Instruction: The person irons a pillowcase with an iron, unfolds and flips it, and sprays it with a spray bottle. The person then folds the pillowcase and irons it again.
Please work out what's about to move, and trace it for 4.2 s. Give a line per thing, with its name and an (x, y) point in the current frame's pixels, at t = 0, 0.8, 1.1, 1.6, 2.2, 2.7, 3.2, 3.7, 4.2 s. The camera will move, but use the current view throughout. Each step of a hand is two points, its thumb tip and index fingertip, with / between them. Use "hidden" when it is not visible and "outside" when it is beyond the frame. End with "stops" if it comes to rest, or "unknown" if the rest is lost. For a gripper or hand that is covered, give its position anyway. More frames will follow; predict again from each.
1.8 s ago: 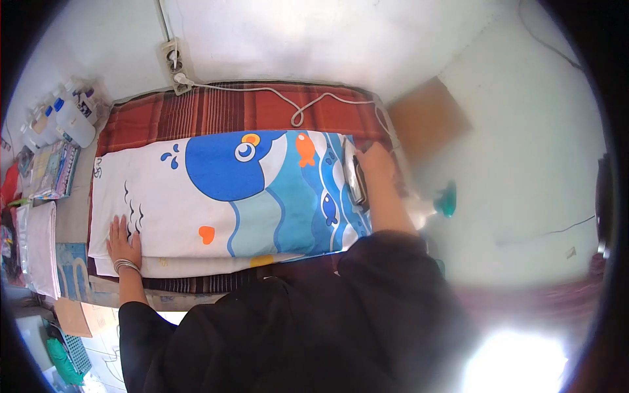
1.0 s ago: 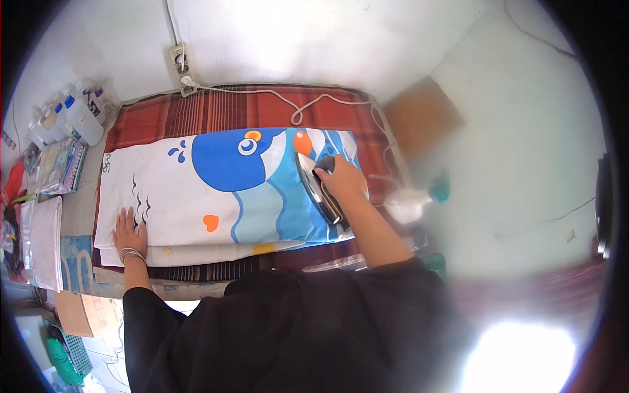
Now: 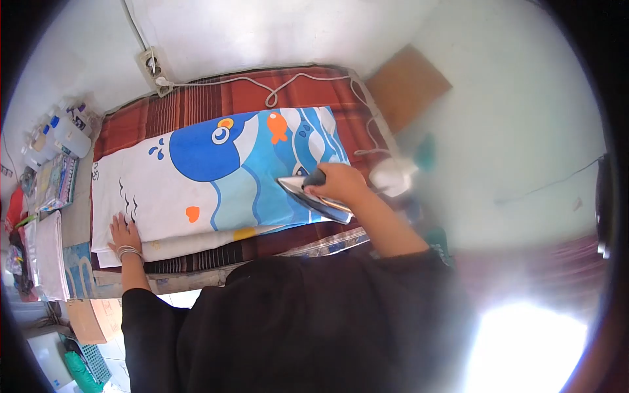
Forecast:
clothes iron: (316, 196) (321, 203) (259, 170) (261, 202) (275, 211) (250, 190) (248, 182) (244, 220) (262, 215)
left hand: (133, 222)/(122, 210) (182, 213)/(168, 195) (141, 239)/(125, 229) unknown
right hand: (311, 189)/(321, 174) (314, 197)/(321, 180) (244, 168)/(257, 151) (249, 203)/(261, 186) (267, 218)/(279, 200) (244, 196)/(247, 178) (241, 186)/(241, 167) (236, 225)/(240, 205) (256, 223)/(263, 208)

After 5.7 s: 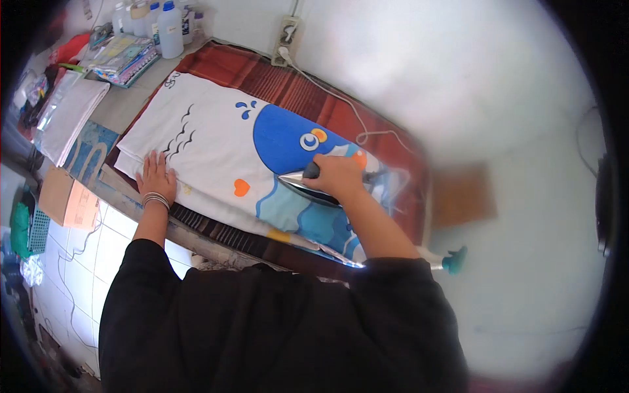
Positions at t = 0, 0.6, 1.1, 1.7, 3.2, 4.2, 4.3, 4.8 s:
clothes iron: (317, 184) (316, 147) (339, 141) (263, 139) (220, 168) (175, 146) (176, 127) (154, 148)
right hand: (306, 183)/(320, 169) (310, 150)/(321, 136) (332, 125)/(344, 117) (251, 131)/(267, 123) (211, 157)/(228, 157) (166, 138)/(186, 134) (169, 119)/(188, 115) (144, 148)/(160, 140)

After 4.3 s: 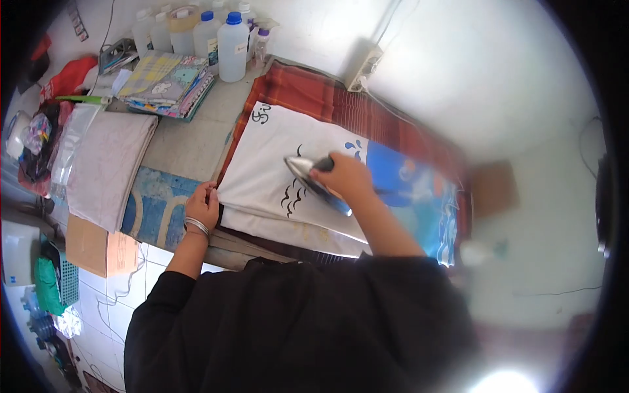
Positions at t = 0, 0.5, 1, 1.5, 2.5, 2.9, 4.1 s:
clothes iron: (320, 182) (296, 205) (294, 214) (356, 226) (302, 211) (272, 167) (286, 155)
left hand: (213, 191)/(212, 184) (211, 191)/(211, 184) (211, 191)/(211, 185) (211, 191)/(212, 185) (211, 192)/(210, 185) (209, 193)/(205, 189) (219, 194)/(211, 199)
right hand: (313, 174)/(327, 168) (283, 207)/(297, 195) (281, 218)/(296, 205) (354, 225)/(366, 216) (290, 209)/(310, 197) (260, 156)/(278, 147) (278, 160)/(297, 146)

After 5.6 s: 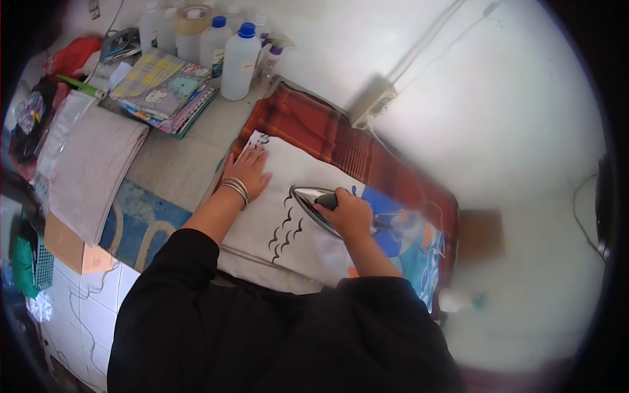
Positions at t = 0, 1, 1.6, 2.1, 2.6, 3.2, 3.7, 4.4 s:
clothes iron: (325, 208) (327, 231) (399, 217) (419, 231) (476, 237) (472, 213) (462, 212) (476, 227)
right hand: (322, 207)/(338, 202) (316, 236)/(335, 228) (395, 211)/(404, 208) (417, 223)/(427, 220) (485, 228)/(484, 221) (478, 213)/(478, 208) (464, 213)/(467, 209) (409, 304)/(417, 289)

